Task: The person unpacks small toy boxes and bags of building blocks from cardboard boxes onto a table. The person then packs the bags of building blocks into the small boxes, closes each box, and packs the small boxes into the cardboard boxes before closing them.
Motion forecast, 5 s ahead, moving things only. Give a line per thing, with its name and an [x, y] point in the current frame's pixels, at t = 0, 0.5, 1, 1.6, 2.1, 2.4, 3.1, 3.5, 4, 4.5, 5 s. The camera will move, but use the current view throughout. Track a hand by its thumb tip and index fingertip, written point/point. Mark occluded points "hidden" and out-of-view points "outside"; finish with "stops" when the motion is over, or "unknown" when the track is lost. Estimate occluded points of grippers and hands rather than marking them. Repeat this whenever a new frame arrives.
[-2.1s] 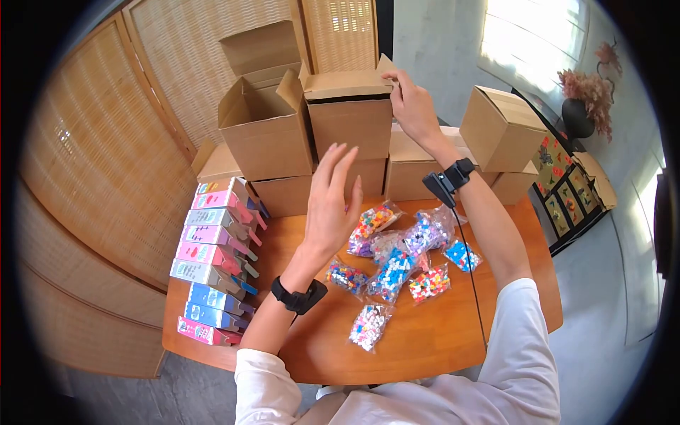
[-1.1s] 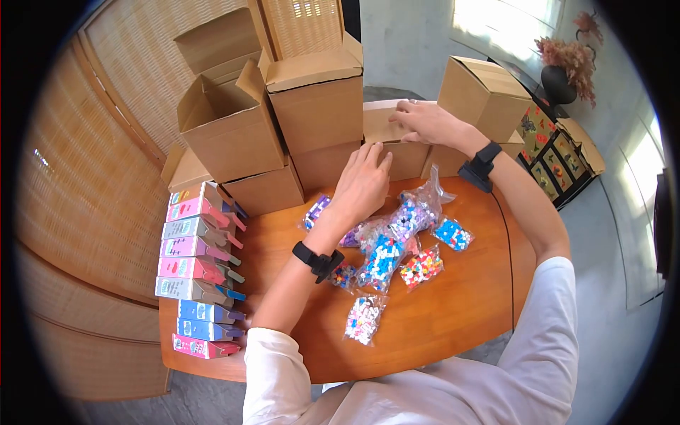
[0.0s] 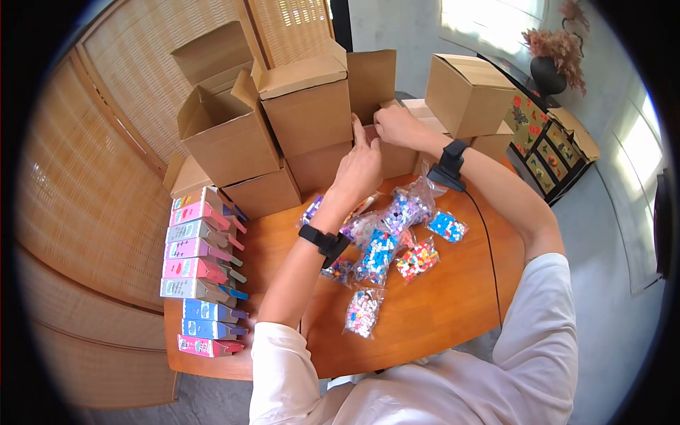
brown cardboard box: [391, 149] [390, 149] [378, 148] [377, 149] [389, 141] stops
bunch of pink and teal toy boxes: [377, 133] [370, 132] [365, 126] [360, 118] [388, 90] [402, 182] [298, 178] [317, 184] [301, 187] [301, 194] [262, 196]
left hand: [370, 160]/[372, 143] [367, 168]/[377, 139] [369, 179]/[378, 140] [372, 169]/[370, 127] [374, 140]/[339, 105] [391, 171]/[399, 138] [225, 188]/[275, 135] [244, 185]/[286, 142] [215, 195]/[259, 142] [228, 207]/[252, 157] [200, 204]/[219, 154]
right hand: [379, 125]/[380, 127] [378, 135]/[388, 128] [359, 140]/[363, 133] [368, 135]/[370, 133] [378, 85]/[387, 80] [399, 170]/[381, 131] [359, 194]/[373, 124] [375, 197]/[383, 130] [380, 181]/[398, 143] [370, 186]/[366, 163] [392, 195]/[397, 196]

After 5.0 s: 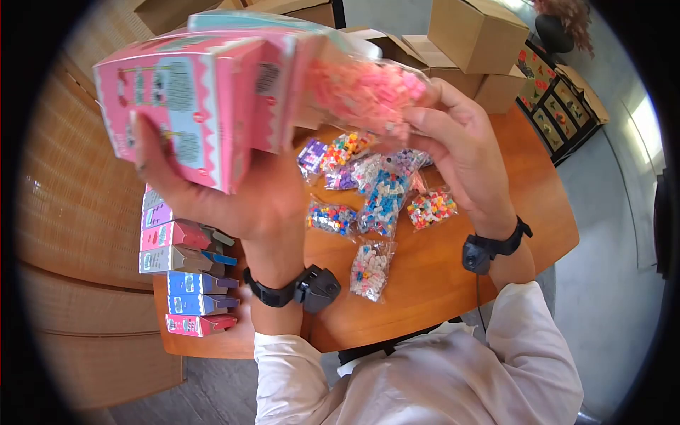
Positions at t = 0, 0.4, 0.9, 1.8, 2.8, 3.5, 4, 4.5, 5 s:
bunch of pink and teal toy boxes: [212, 96] [198, 104] [241, 87] [236, 91] [286, 92] [187, 99] [256, 84] [256, 82] [305, 78]
bag of pink blocks: [363, 96] [379, 148] [372, 149] [359, 150] stops
left hand: [129, 126]/[165, 68] [117, 134]/[151, 74] [173, 109]/[199, 66] [247, 116]/[162, 93] [282, 126]/[185, 99] [110, 137]/[137, 81] [270, 106]/[208, 68] [181, 110]/[226, 62] [198, 100]/[243, 58]
right hand: [409, 104]/[414, 108] [396, 134]/[403, 139] [344, 124]/[351, 76] [368, 114]/[387, 61] [372, 122]/[370, 96] [407, 125]/[416, 118] [329, 145]/[357, 71] [377, 120]/[401, 57] [369, 140]/[363, 99]

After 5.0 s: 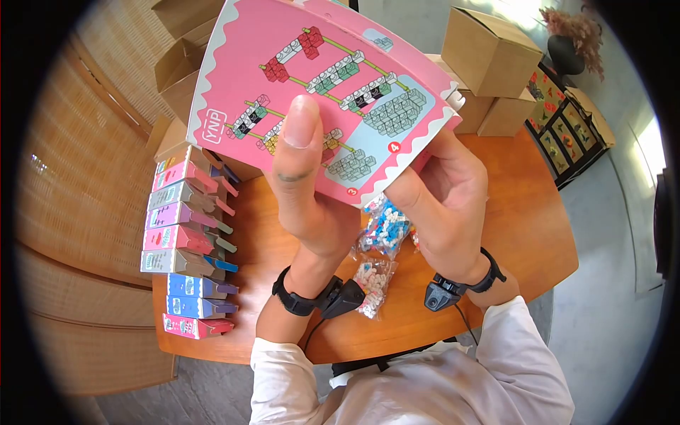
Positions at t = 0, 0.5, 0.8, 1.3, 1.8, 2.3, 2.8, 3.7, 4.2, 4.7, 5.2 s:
bunch of pink and teal toy boxes: [319, 101] [258, 100] [211, 101] [222, 118] [309, 287] [262, 290] [158, 330] [170, 307] stops
bag of blue and white blocks: hidden [349, 141] [446, 138] [437, 195] stops
left hand: [212, 117]/[258, 75] [197, 117]/[233, 77] [134, 137]/[162, 85] [125, 169]/[161, 96] [290, 362]/[288, 316] [249, 346]/[242, 313] [169, 382]/[137, 359] [156, 368]/[138, 364] [238, 309]/[214, 280] [462, 109]/[456, 71] [503, 53]/[453, 29]
right hand: [378, 173]/[375, 129] [383, 179]/[387, 178] [503, 128]/[498, 130] [464, 180]/[473, 171] [353, 325]/[330, 215] [276, 351]/[220, 259] [178, 380]/[129, 302] [237, 294]/[212, 258] [533, 113]/[534, 91] [564, 73]/[559, 63] [534, 40]/[520, 41]

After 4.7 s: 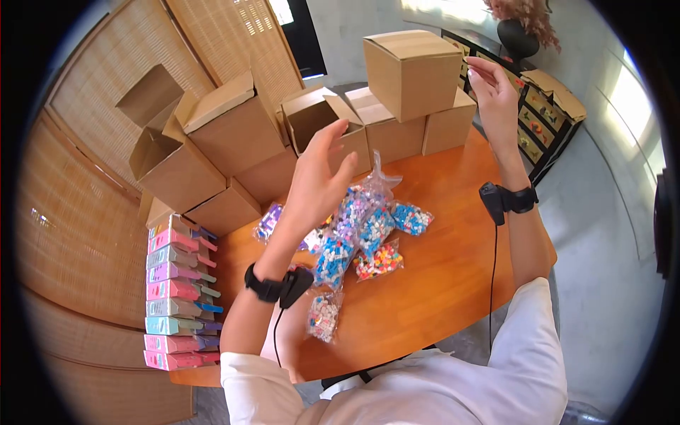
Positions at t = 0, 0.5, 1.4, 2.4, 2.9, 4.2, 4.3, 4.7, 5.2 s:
brown cardboard box: [412, 74] [412, 71] [314, 77] [316, 103] [317, 107] [303, 112] [304, 114] [275, 123] [275, 130]
teal toy box: hidden hidden hidden hidden [293, 84] [306, 86] [300, 86] [231, 63] [236, 220]
left hand: [354, 156]/[345, 120] [404, 75]/[363, 64] [329, 105]/[256, 74] [314, 123]/[254, 92] [297, 119]/[269, 85] [274, 115]/[250, 86] [276, 115]/[248, 86] [258, 128]/[207, 87] [261, 250]/[222, 203]
right hand: [473, 70]/[468, 60] [444, 44]/[437, 49] [337, 57]/[343, 38] [326, 76]/[338, 61] [325, 71]/[318, 45] [277, 90]/[315, 80] [274, 94]/[310, 82] [236, 50]/[263, 10] [329, 166]/[313, 154]

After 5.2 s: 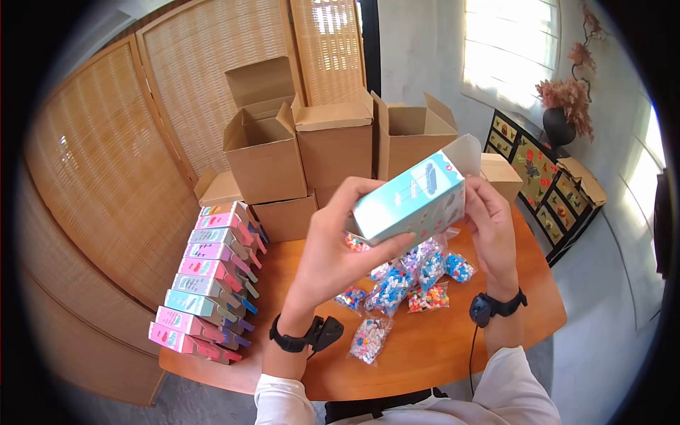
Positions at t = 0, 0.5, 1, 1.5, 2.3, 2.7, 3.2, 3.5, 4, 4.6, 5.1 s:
teal toy box: [412, 204] [390, 205] [375, 206] [351, 188] [420, 212] [434, 205] [441, 207] [444, 209] [442, 210] [441, 211] [437, 220]
bag of pink blocks: hidden hidden [435, 214] [397, 237] hidden hidden hidden hidden hidden [385, 238] [385, 238]
left hand: [407, 239]/[383, 191] [388, 211]/[323, 150] [378, 208]/[345, 182] [353, 200]/[316, 176] [396, 259]/[420, 213] [397, 253]/[401, 223] [398, 241]/[389, 222] [400, 235]/[388, 225] [398, 231]/[386, 222] [395, 223]/[381, 212] [413, 285]/[421, 212]
right hand: [467, 192]/[450, 182] [436, 216]/[424, 214] [443, 202]/[437, 199] [423, 225]/[427, 215] [445, 203]/[424, 192] [464, 202]/[443, 183] [473, 203]/[454, 176] [478, 206]/[460, 171] [473, 212]/[456, 175] [467, 220]/[456, 177] [460, 222]/[446, 185]

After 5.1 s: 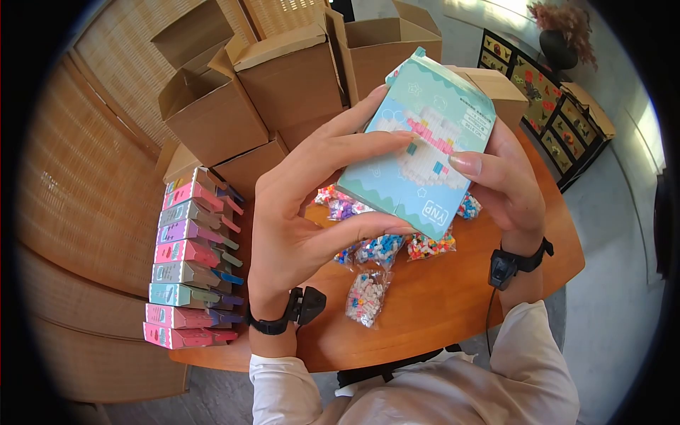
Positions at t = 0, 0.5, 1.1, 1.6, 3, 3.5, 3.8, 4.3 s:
teal toy box: [420, 147] [402, 153] [222, 257] [250, 201] [243, 204] stops
bunch of purple, pink and blue toy boxes: hidden hidden hidden hidden hidden hidden [388, 36] outside
left hand: [397, 250]/[394, 136] [381, 212]/[380, 181] [184, 310]/[151, 266] [259, 273]/[222, 244] [385, 167]/[362, 111] [322, 125]/[307, 85] [313, 125]/[304, 84] [280, 128]/[252, 60]
right hand: [461, 147]/[432, 94] [466, 128]/[423, 110] [398, 222]/[371, 141] [260, 207]/[254, 181] [378, 56]/[383, 46] [369, 54]/[380, 55] [354, 36]/[371, 35] outside

